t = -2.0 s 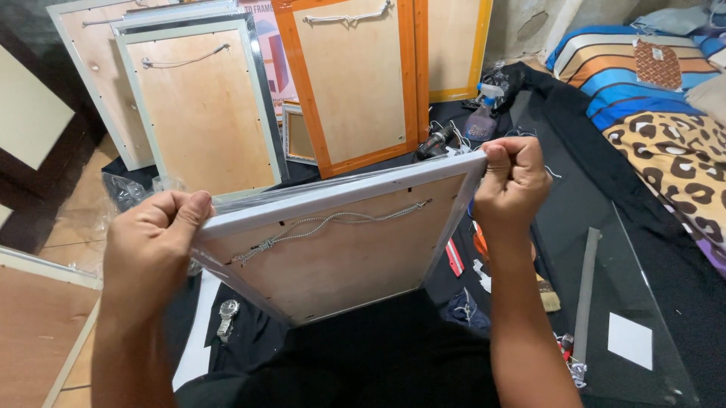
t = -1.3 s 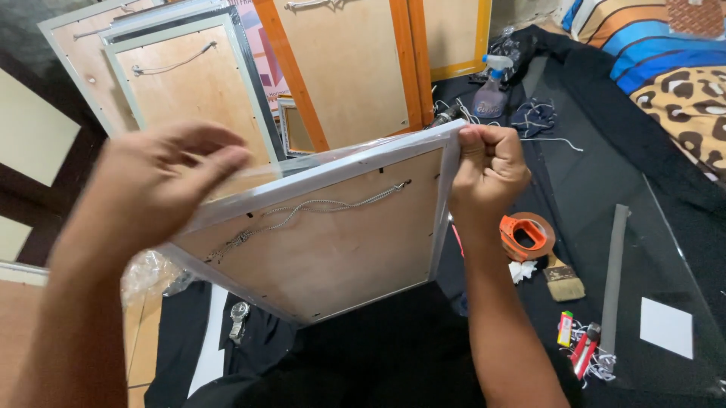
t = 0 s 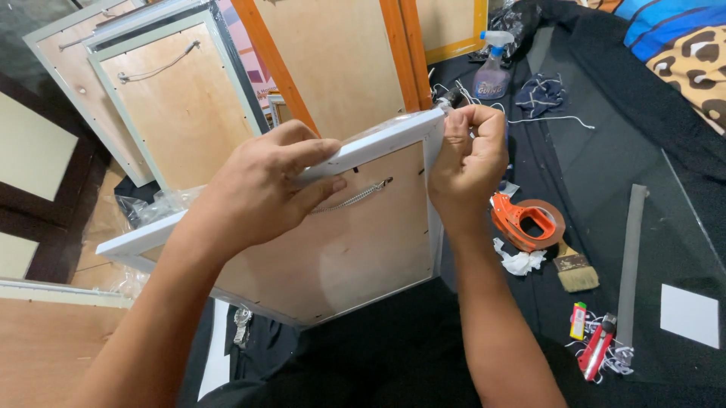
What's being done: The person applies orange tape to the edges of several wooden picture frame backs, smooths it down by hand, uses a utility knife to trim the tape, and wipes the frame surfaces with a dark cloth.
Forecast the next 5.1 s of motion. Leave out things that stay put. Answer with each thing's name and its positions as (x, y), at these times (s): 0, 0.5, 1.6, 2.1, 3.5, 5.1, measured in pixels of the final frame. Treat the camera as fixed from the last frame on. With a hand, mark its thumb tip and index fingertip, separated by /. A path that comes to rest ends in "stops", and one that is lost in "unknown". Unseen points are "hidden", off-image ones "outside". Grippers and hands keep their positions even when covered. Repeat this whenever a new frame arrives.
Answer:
white picture frame with plywood back: (318, 232) (319, 231) (357, 184) (312, 183) (228, 213) hidden
clear plastic wrap: (380, 127) hidden hidden hidden hidden (289, 278)
left hand: (342, 183)/(343, 155) (349, 182)/(304, 179) (263, 276)/(276, 290) (223, 276)/(239, 302) (172, 292)/(206, 275) (241, 268)/(237, 267)
right hand: (457, 118)/(454, 123) (455, 159)/(450, 165) (445, 224)/(444, 226) (449, 210)/(448, 204) (405, 221)/(402, 214) unknown

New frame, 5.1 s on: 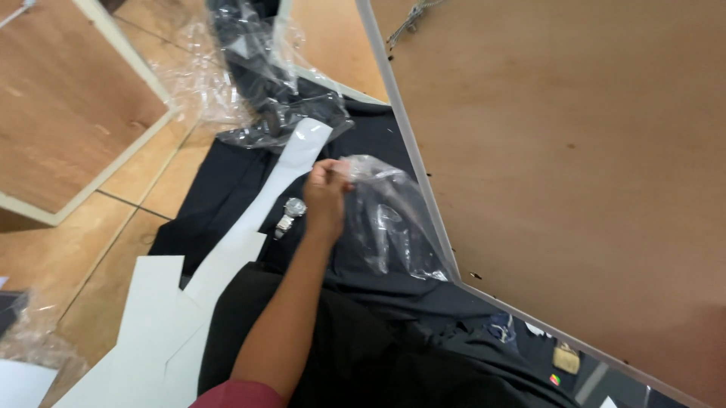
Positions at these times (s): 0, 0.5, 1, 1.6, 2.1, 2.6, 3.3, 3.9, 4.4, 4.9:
white picture frame with plywood back: hidden hidden (612, 206) (458, 179) (434, 165) (453, 198) (426, 222) (423, 222) (419, 224) (425, 215)
clear plastic wrap: (391, 215) (307, 160) (202, 69) (222, 81) stops
left hand: (345, 169)/(340, 166) (217, 37)/(221, 40) (344, 10)/outside (380, 211)/(367, 204) (371, 210)/(362, 206) (408, 244)/(393, 238) (407, 198)/(362, 204) (411, 202)/(369, 205) (392, 215)/(365, 213) (402, 232)/(387, 204)

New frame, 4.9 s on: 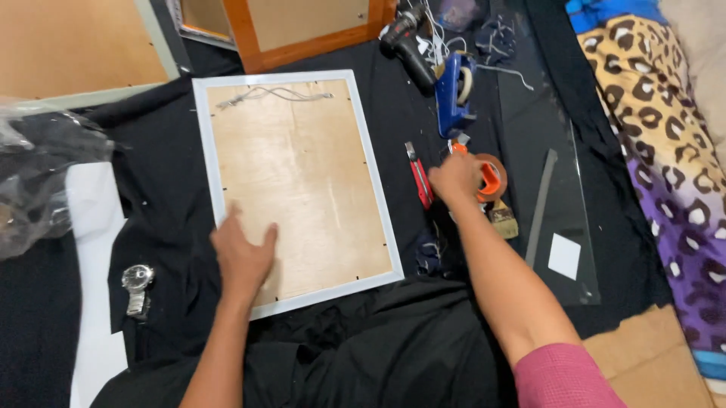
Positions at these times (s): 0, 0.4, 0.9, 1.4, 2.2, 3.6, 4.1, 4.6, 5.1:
orange tape dispenser: (483, 176) (474, 163) (493, 171) (510, 154) (414, 194) hidden (384, 280) (371, 264) (378, 260)
left hand: (273, 228)/(236, 208) (403, 333)/(383, 341) (397, 357)/(362, 362) (416, 383)/(378, 384) (336, 293)/(325, 276) (422, 321)/(404, 302) (356, 377)/(327, 342) (301, 343)/(276, 346) (355, 342)/(342, 340)
right hand: (436, 171)/(452, 161) (470, 175)/(489, 172) (485, 188)/(501, 182) (519, 181)/(543, 160) (432, 211)/(424, 184) unknown

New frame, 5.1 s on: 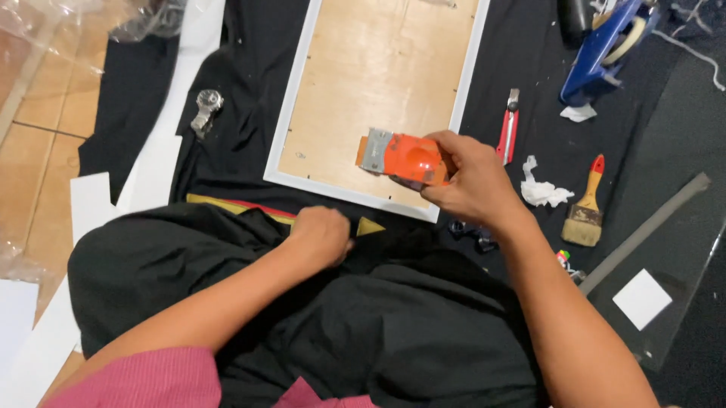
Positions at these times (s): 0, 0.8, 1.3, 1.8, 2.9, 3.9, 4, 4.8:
orange tape dispenser: (406, 159) (391, 171) (355, 184) (347, 186) (342, 186) (337, 183) stops
strip of orange tape: hidden (346, 166) (311, 181) (304, 179) (290, 169) stops
left hand: (352, 241)/(342, 236) (320, 148)/(340, 169) (308, 172)/(310, 177) (299, 177)/(301, 173) (265, 167)/(256, 149) stops
right hand: (422, 188)/(421, 143) (404, 197)/(396, 156) (369, 212)/(359, 169) (362, 212)/(350, 169) (351, 210)/(339, 182) (348, 205)/(330, 178) stops

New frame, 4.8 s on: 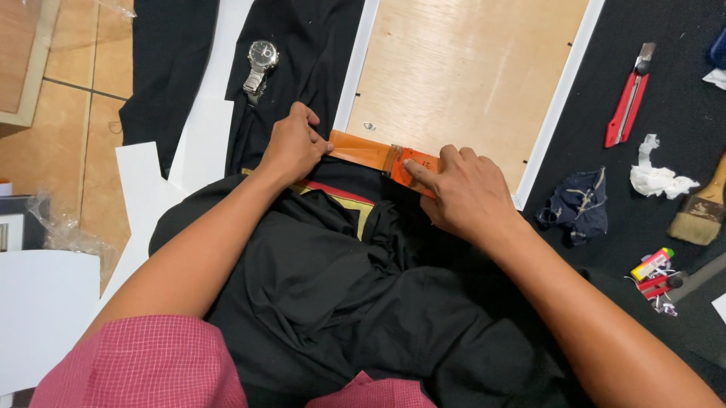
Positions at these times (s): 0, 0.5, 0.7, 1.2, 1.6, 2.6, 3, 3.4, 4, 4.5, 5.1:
orange tape dispenser: (415, 169) (415, 170) (415, 169) (415, 168) (415, 168) (415, 168) (415, 163) (450, 175) (569, 212) stops
strip of orange tape: (360, 151) (360, 152) (360, 152) (358, 151) (359, 150) (365, 156) (353, 148) (369, 153) (419, 166) stops
left hand: (331, 148)/(315, 128) (332, 149)/(314, 127) (328, 148)/(304, 128) (358, 194)/(341, 137) (362, 193)/(330, 133) (386, 197)/(357, 129) (405, 220)/(384, 140) (390, 234)/(385, 140) stops
right hand: (428, 196)/(407, 161) (428, 196)/(407, 163) (429, 194)/(408, 161) (427, 195)/(406, 161) (428, 195)/(406, 161) (425, 200)/(406, 153) (422, 195)/(403, 162) (472, 204)/(445, 176) (588, 244)/(565, 214) (583, 243)/(561, 211) (584, 243)/(558, 213)

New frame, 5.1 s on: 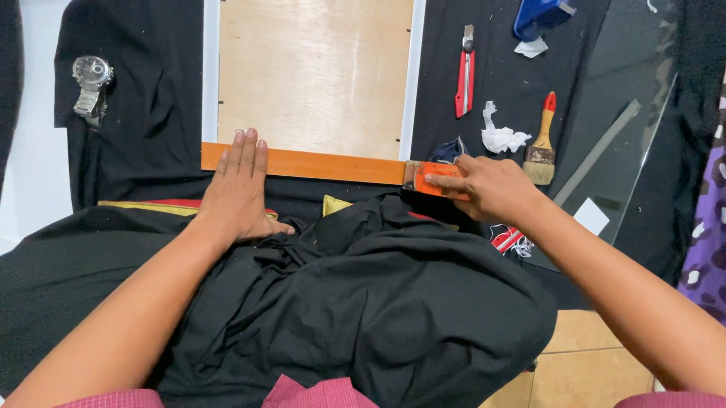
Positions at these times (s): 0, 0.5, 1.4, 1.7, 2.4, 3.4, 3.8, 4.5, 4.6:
orange tape dispenser: (437, 178) (436, 177) (439, 177) (436, 178) (443, 175) (594, 119) (497, 156) (471, 171) (471, 171)
dark navy cloth: (448, 152) (448, 152) (448, 152) (448, 152) hidden (510, 206) (567, 297) (567, 297) hidden
left hand: (294, 233)/(263, 144) (417, 220)/(388, 168) (410, 225)/(421, 170) (401, 224)/(419, 170) (419, 234)/(407, 169) (508, 223)/(511, 213) (340, 251)/(341, 219) (300, 213)/(269, 147) (313, 210)/(269, 146)
right hand: (457, 204)/(432, 183) (456, 201)/(435, 182) (457, 203)/(447, 191) (451, 204)/(455, 197) (430, 188)/(425, 180) (555, 141)/(647, 99) (464, 178)/(480, 151) (283, 190)/(306, 150) (333, 198)/(355, 158)

